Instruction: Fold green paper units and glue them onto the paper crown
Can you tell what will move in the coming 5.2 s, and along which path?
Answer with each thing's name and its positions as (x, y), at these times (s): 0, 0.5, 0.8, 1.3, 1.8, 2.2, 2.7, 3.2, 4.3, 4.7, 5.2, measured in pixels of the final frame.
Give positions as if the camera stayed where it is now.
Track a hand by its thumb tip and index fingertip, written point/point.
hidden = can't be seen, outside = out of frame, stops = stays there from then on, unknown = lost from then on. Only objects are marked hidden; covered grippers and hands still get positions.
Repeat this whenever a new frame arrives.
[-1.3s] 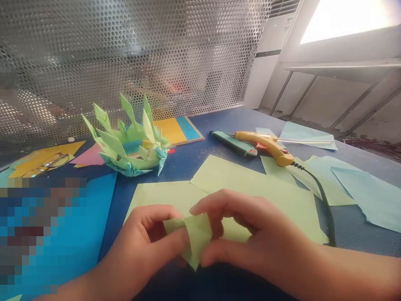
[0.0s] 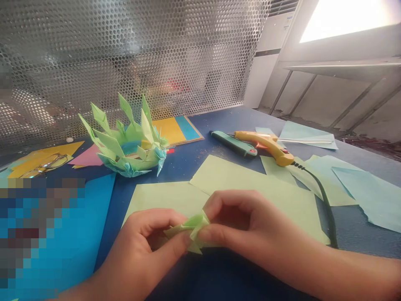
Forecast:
small folded green paper unit: (191, 229) (195, 232) (199, 245) (191, 226) (191, 223) (190, 217) (191, 220) (191, 221) (194, 233) (190, 221) (183, 224)
left hand: (203, 234)/(193, 250) (203, 239)/(197, 255) (207, 240)/(191, 267) (199, 225)/(196, 237) (196, 222)/(190, 226) (198, 224)/(184, 224) (201, 231)/(182, 232) (195, 224)/(182, 231) (192, 235)/(183, 238) (201, 233)/(187, 218) (201, 235)/(185, 213)
right hand: (191, 245)/(208, 234) (189, 242)/(208, 237) (193, 235)/(216, 250) (193, 247)/(202, 235) (198, 231)/(199, 205) (202, 223)/(208, 216) (208, 216)/(212, 225) (205, 220)/(208, 223) (213, 221)/(213, 239) (208, 217)/(206, 216) (214, 223)/(194, 243)

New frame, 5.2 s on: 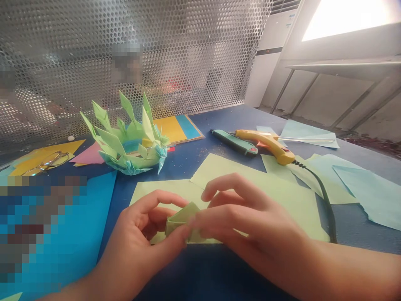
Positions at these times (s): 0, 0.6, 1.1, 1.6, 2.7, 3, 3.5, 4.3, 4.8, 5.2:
small folded green paper unit: (184, 220) (186, 226) (186, 233) (185, 235) (188, 219) (186, 221) (187, 220) (187, 229) (193, 241) (189, 226)
left hand: (202, 232)/(186, 210) (194, 243)/(191, 195) (198, 252)/(193, 203) (210, 258)/(196, 205) (198, 217)/(196, 220) (201, 235)/(193, 227) (193, 214)/(184, 220) (200, 225)/(184, 234) (200, 225)/(188, 225) (190, 211)/(195, 213)
right hand: (214, 219)/(195, 239) (202, 233)/(185, 225) (198, 242)/(201, 241) (193, 246)/(208, 243) (200, 227)/(214, 235) (201, 225)/(212, 235) (196, 223)/(213, 235) (197, 229)/(212, 239) (200, 220)/(213, 233) (197, 218)/(200, 223)

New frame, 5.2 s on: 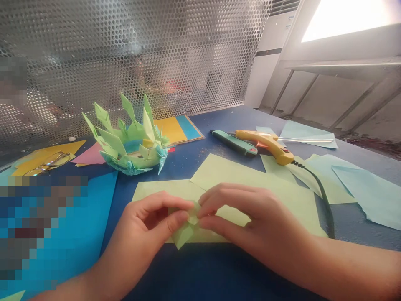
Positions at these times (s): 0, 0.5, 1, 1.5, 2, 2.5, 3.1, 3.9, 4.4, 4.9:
small folded green paper unit: (189, 225) (190, 232) (192, 238) (191, 234) (192, 232) (189, 225) (194, 232) (188, 216) (191, 214) (187, 215)
left hand: (190, 210)/(195, 212) (188, 217)/(198, 215) (190, 222)/(202, 217) (188, 215)/(197, 212) (196, 233)/(195, 216) (187, 222)/(192, 227) (196, 230)/(201, 229) (190, 211)/(198, 206) (195, 212)/(201, 217) (192, 206)/(195, 234)
right hand: (197, 217)/(200, 222) (198, 216)/(203, 223) (193, 220)/(208, 211) (198, 217)/(196, 214) (199, 219)/(202, 221) (189, 225)/(192, 221) (198, 226)/(208, 238) (204, 219)/(202, 222) (207, 220)/(205, 227) (208, 218)/(196, 236)

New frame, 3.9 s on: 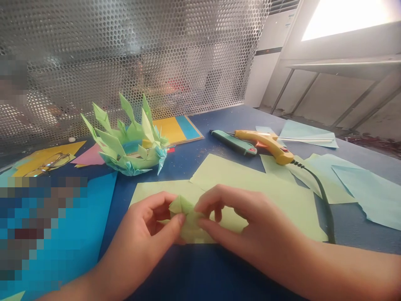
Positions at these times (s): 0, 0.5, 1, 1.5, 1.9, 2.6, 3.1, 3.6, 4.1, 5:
small folded green paper unit: (187, 217) (190, 215) (186, 216) (186, 217) (186, 220) (188, 224) (192, 224) (189, 228) (186, 230) (190, 241)
left hand: (189, 211)/(196, 206) (194, 212)/(200, 217) (191, 207)/(194, 235) (197, 216)/(196, 233) (193, 220)/(196, 237) (196, 228)/(200, 243) (191, 222)/(203, 243) (200, 231)/(187, 260) (196, 231)/(187, 264) (202, 249)/(205, 270)
right hand: (203, 219)/(201, 223) (206, 220)/(204, 227) (207, 219)/(195, 237) (194, 236)/(210, 235) (192, 234)/(205, 235) (189, 227)/(208, 239) (193, 226)/(208, 231) (200, 221)/(200, 228) (199, 224)/(197, 233) (207, 238)/(192, 253)

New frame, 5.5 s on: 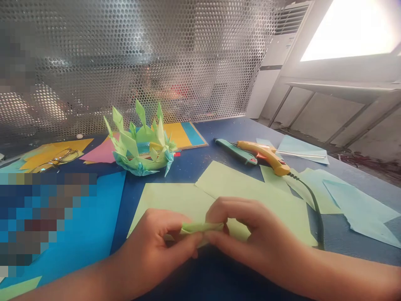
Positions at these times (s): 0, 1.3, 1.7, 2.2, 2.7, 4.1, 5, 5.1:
small folded green paper unit: (202, 230) (207, 244) (214, 253) (219, 268) (216, 263) (202, 238) (202, 230) (204, 229)
left hand: (203, 232)/(194, 259) (205, 240)/(184, 269) (207, 246)/(187, 270) (214, 261)/(199, 300) (213, 261)/(192, 280) (195, 228)/(184, 251) (212, 259)/(199, 231) (208, 246)/(198, 235)
right hand: (205, 229)/(215, 241) (204, 247)/(218, 253) (205, 261)/(228, 263) (214, 273)/(230, 276) (204, 292)/(227, 272) (200, 254)/(212, 266) (207, 244)/(225, 255) (210, 246)/(229, 255)

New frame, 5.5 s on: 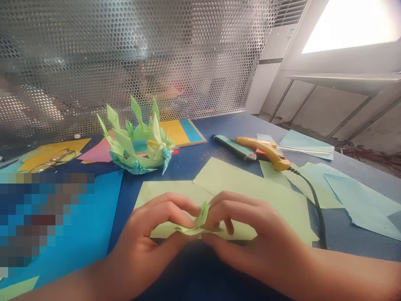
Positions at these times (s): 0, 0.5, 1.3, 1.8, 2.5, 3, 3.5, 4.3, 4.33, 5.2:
small folded green paper unit: (200, 225) (199, 235) (201, 245) (203, 246) (203, 231) (196, 223) (199, 226) (199, 226) (199, 227) (196, 229)
left hand: (191, 228)/(191, 238) (190, 238)/(185, 254) (183, 241)/(195, 241) (201, 245)/(194, 254) (199, 232)/(190, 244) (207, 242)/(195, 239) (202, 224)/(200, 241) (200, 217)/(200, 248) (200, 217)/(200, 248) (200, 224)/(200, 246)
right hand: (209, 230)/(209, 238) (216, 233)/(210, 234) (221, 235)/(209, 247) (206, 241)/(203, 246) (201, 234)/(208, 234) (205, 227)/(214, 217) (214, 219)/(199, 238) (213, 216)/(203, 232) (213, 216)/(203, 232) (201, 241)/(206, 243)

